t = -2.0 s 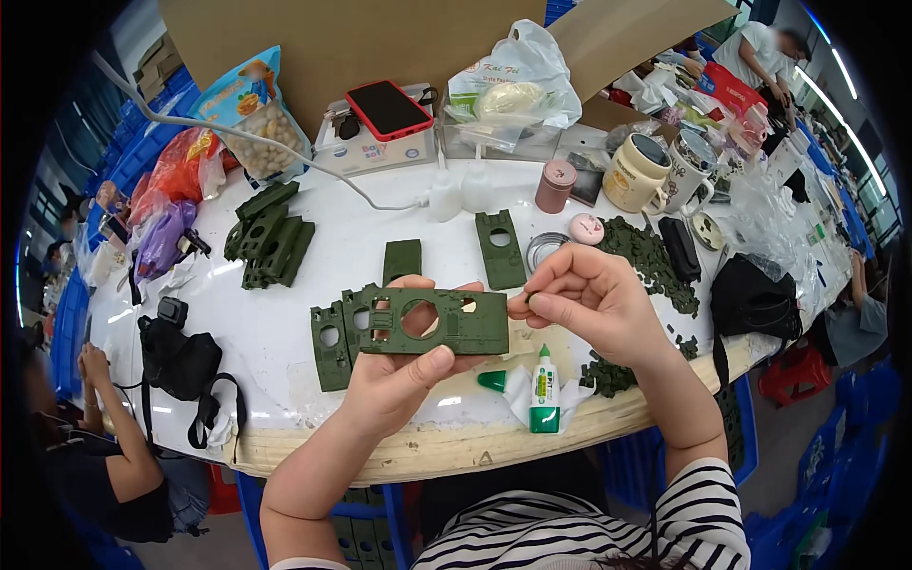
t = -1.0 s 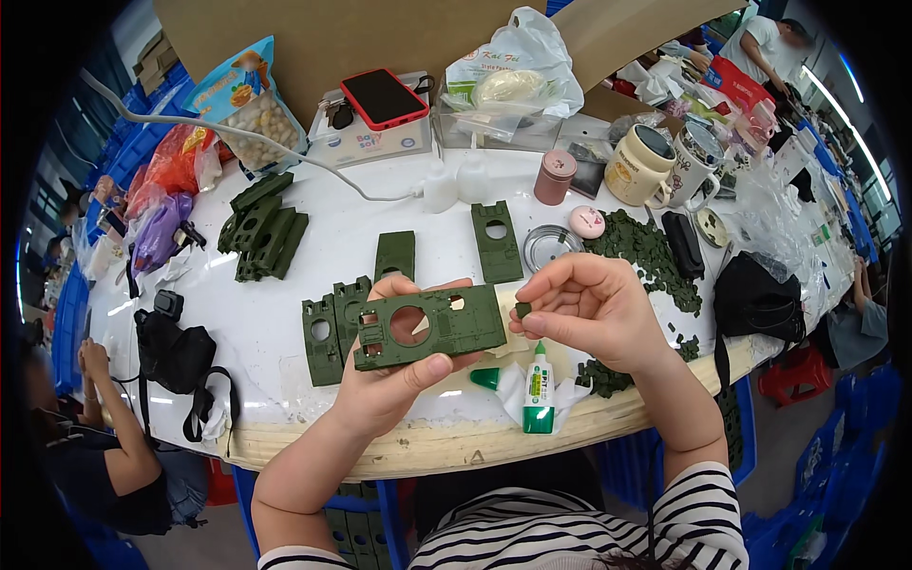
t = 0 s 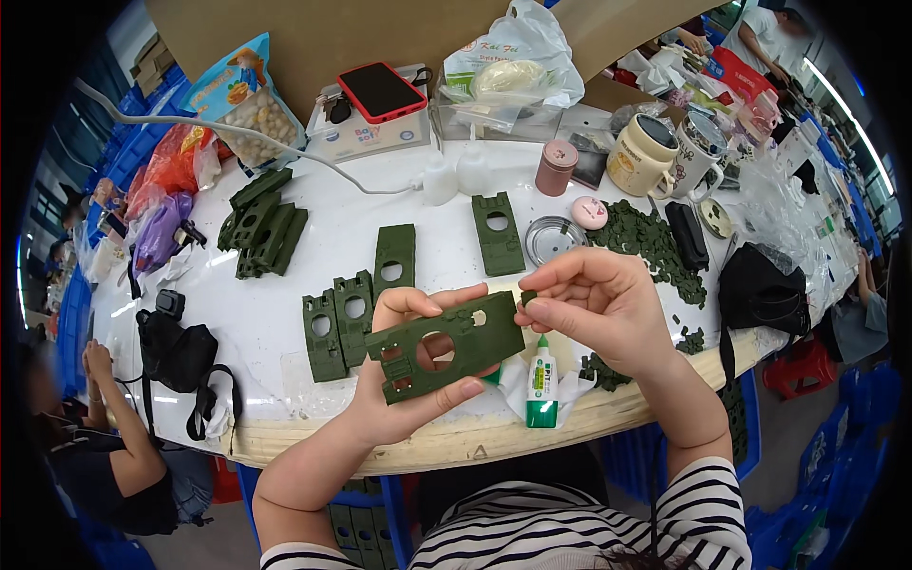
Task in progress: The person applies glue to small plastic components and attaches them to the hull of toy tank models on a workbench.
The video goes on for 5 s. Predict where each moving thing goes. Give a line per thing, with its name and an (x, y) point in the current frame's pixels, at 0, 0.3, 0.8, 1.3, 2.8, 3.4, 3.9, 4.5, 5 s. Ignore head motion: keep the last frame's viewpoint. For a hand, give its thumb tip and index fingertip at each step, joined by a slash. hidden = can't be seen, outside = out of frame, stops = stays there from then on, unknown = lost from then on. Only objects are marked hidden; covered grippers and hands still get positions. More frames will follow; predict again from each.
green toy tank hull: (446, 346) (446, 348) (452, 361) (457, 364) (454, 351) (455, 347) (460, 348) (461, 347) (477, 355)
small round green hatch: (527, 298) (522, 303) (499, 332) (494, 335) hidden hidden hidden hidden hidden
small rectangular green plastic piece: hidden hidden hidden hidden hidden hidden (564, 305) (530, 305) (528, 308)
left hand: (476, 386)/(437, 310) (483, 389)/(439, 316) (493, 395)/(452, 333) (496, 397)/(453, 335) (469, 399)/(453, 296) (447, 378)/(464, 287) (449, 365)/(481, 299) (454, 367)/(486, 303) (469, 367)/(499, 311)
right hand: (538, 308)/(524, 286) (534, 306)/(522, 290) (514, 342)/(516, 329) (507, 342)/(516, 332) (602, 338)/(608, 321) (594, 326)/(593, 313) (573, 309)/(553, 286) (542, 314)/(522, 295) (538, 312)/(525, 299)

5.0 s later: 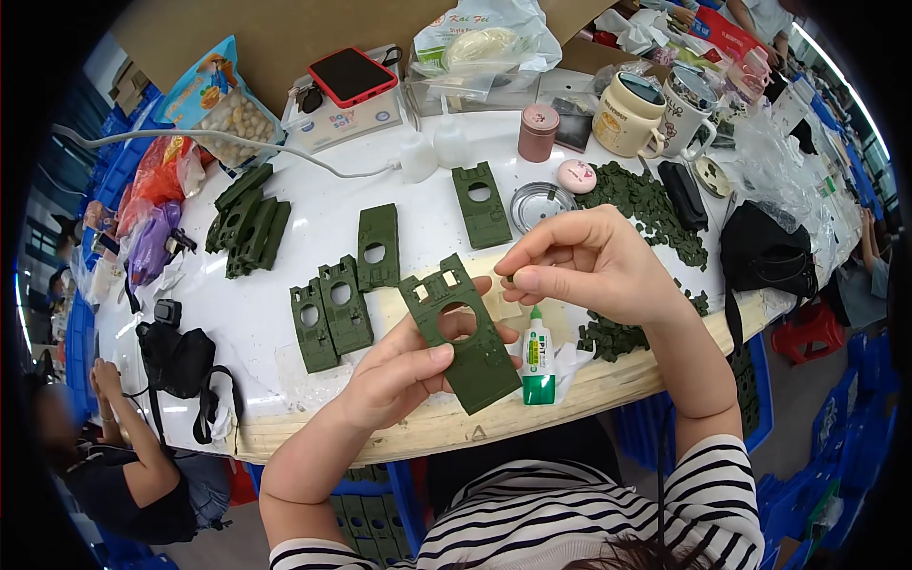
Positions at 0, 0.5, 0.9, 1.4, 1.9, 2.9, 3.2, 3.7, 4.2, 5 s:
green toy tank hull: (462, 332) (464, 335) (457, 325) (465, 325) (463, 312) (479, 332) (478, 331) (478, 331) (477, 331) (493, 371)
small rectangular green plastic piece: (510, 278) (508, 276) (525, 238) (513, 250) (520, 249) (479, 329) (475, 326) (475, 326) (473, 326) hidden
left hand: (451, 345)/(484, 284) (457, 346)/(487, 287) (402, 304)/(477, 291) (420, 308)/(477, 281) (443, 325)/(439, 243) (488, 366)/(464, 260) (489, 367)/(469, 263) (493, 365)/(473, 263) (497, 368)/(470, 265) (455, 362)/(514, 310)
right hand: (521, 281)/(507, 268) (521, 276)/(504, 261) (536, 242)/(526, 235) (529, 248)/(517, 241) (533, 253)/(516, 235) (501, 336)/(505, 323) (499, 334)/(499, 321) (498, 335)/(503, 327) (494, 336)/(505, 327) (536, 380)/(497, 273)

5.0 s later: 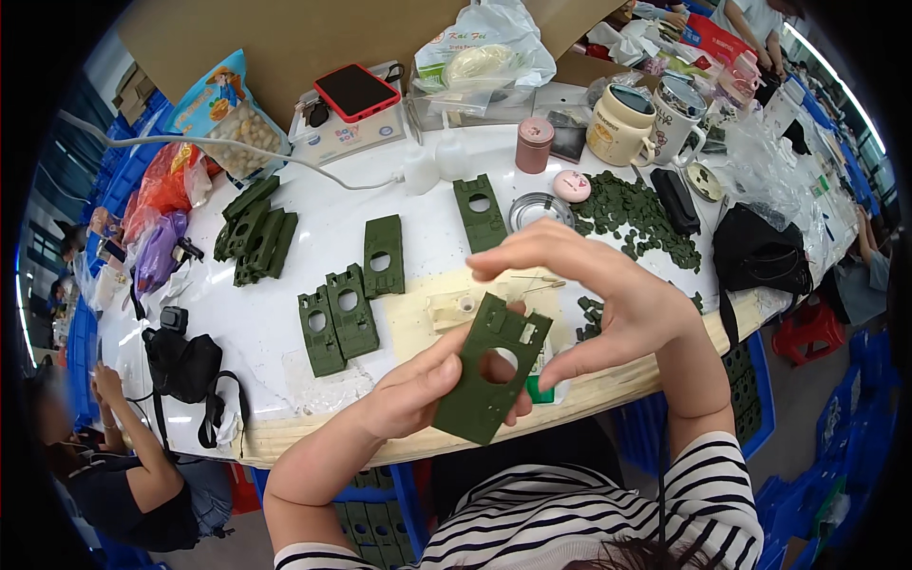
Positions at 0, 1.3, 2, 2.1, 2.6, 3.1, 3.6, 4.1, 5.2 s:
green toy tank hull: (493, 368) (434, 320) (381, 266) (378, 268) (386, 271) (393, 276) (400, 281) (410, 284) (410, 285)
small green plastic grille piece: hidden hidden (476, 274) (476, 307) (476, 301) (481, 299) (473, 321) stops
left hand: (458, 357)/(512, 312) (442, 351)/(442, 262) (378, 280)/(394, 225) (381, 284)/(392, 224) (398, 293)/(393, 224) unknown
right hand: (534, 373)/(495, 273) (673, 286)/(676, 280) (486, 285)/(474, 265) (495, 301)/(478, 289) (488, 312)/(475, 294) (489, 307)/(487, 299) (490, 327)/(491, 315) (490, 333)/(499, 324) (487, 328)/(500, 317)

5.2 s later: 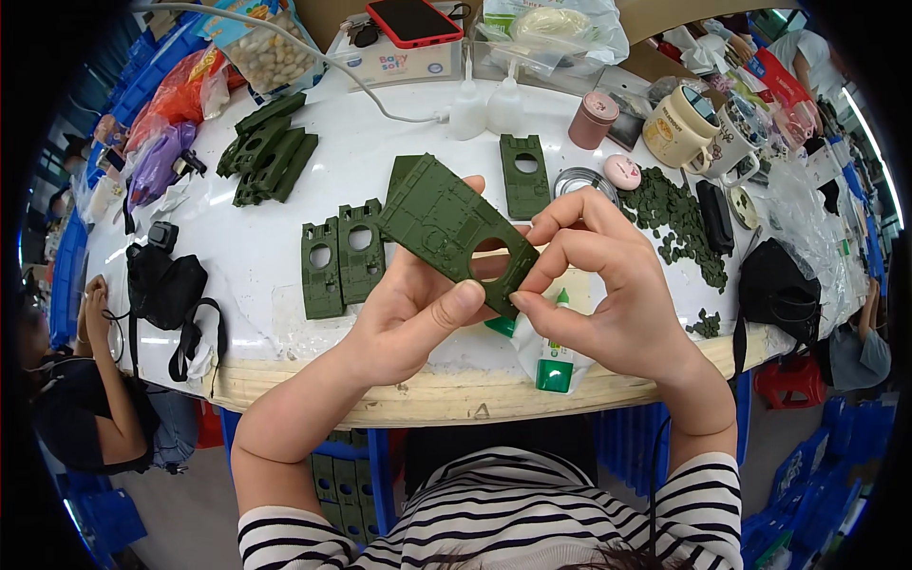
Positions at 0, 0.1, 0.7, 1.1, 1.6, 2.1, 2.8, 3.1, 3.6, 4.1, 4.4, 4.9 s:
green toy tank hull: (456, 234) (454, 234) (464, 216) (465, 214) (477, 225) (247, 251) (261, 273) stops
green toy tank hull: (322, 268) (322, 268) (322, 268) (322, 268) (322, 268) (322, 268) (322, 268) (322, 268) (307, 272) (447, 336) (508, 270) (484, 207)
left hand: (473, 276)/(464, 181) (471, 272)/(464, 180) (442, 239)/(486, 188) (441, 238)/(484, 186) (447, 239)/(488, 195) (230, 255)/(243, 240) (248, 268)/(241, 260) (314, 270)/(307, 260) (328, 280)/(297, 267) (415, 358)/(416, 327) (499, 386)/(389, 178) (463, 207)/(482, 155)
right hand: (527, 302)/(546, 293) (530, 299)/(547, 290) (555, 264)/(561, 241) (512, 338)/(510, 303) (514, 334)/(517, 293) (548, 256)/(562, 246) (546, 247)/(555, 242) (545, 252)/(554, 247) (540, 259)/(549, 254) (502, 352)/(499, 267) (535, 325)/(581, 234) (654, 212)/(657, 205)

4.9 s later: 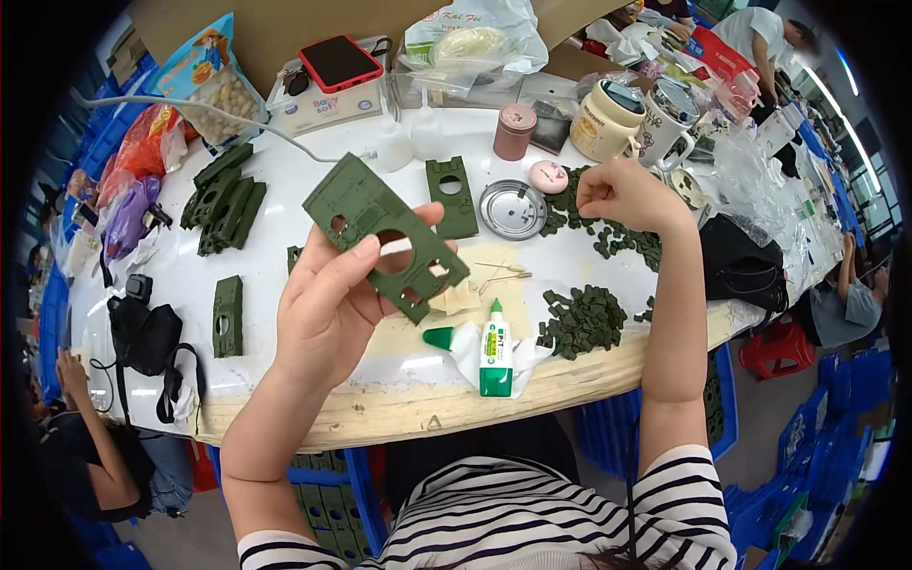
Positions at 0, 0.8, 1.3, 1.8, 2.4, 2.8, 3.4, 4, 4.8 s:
green toy tank hull: (385, 237) (397, 279) (393, 274) (399, 279) (416, 303) (432, 343) (436, 349) (440, 351) (441, 355)
small round green hatch: hidden hidden (499, 236) (465, 263) (471, 259) (468, 267) (460, 285) (440, 321) (434, 325)
left hand: (367, 239)/(389, 189) (392, 285)/(398, 234) (395, 283)/(394, 234) (400, 286)/(396, 237) (415, 310)/(423, 250) (436, 348)/(457, 280) (443, 361)/(460, 290) (447, 363)/(462, 299) (450, 367)/(463, 301)
right hand: (586, 210)/(589, 203) (585, 215)/(585, 210) (510, 239)/(496, 221) (478, 263)/(460, 246) (482, 259)/(464, 242) (481, 263)/(462, 247) (474, 289)/(459, 276) (460, 325)/(464, 316) (451, 327)/(461, 320)

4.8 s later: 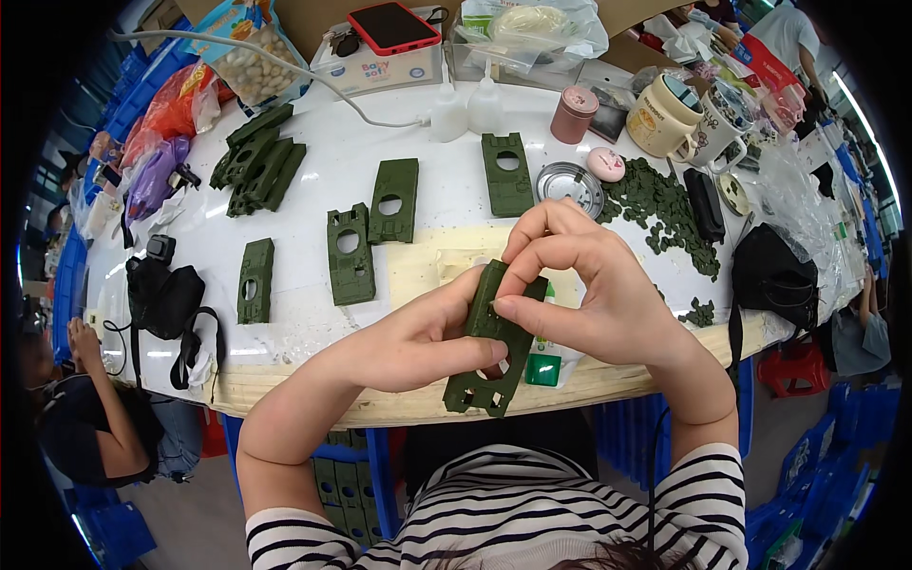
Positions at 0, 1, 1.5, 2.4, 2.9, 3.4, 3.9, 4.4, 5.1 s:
green toy tank hull: (494, 338) (495, 336) (495, 335) (488, 317) (474, 286) (454, 252) (451, 252) (477, 256) (484, 256)
small rectangular green plastic piece: hidden hidden hidden hidden hidden (534, 246) (533, 249) (539, 237) (560, 214)
left hand: (505, 351)/(519, 282) (507, 345)/(520, 279) (507, 346)/(522, 279) (495, 326)/(508, 253) (474, 285)/(488, 234) (453, 252)/(456, 204) (450, 248)/(457, 204) (466, 246)/(486, 206) (432, 210)/(494, 221)
right hand: (512, 310)/(523, 302) (510, 304)/(521, 292) (506, 305)/(525, 290) (609, 288)/(609, 273) (591, 270)/(586, 260) (548, 252)/(534, 229) (548, 256)/(531, 236) (555, 243)/(551, 229) (573, 217)/(561, 207)

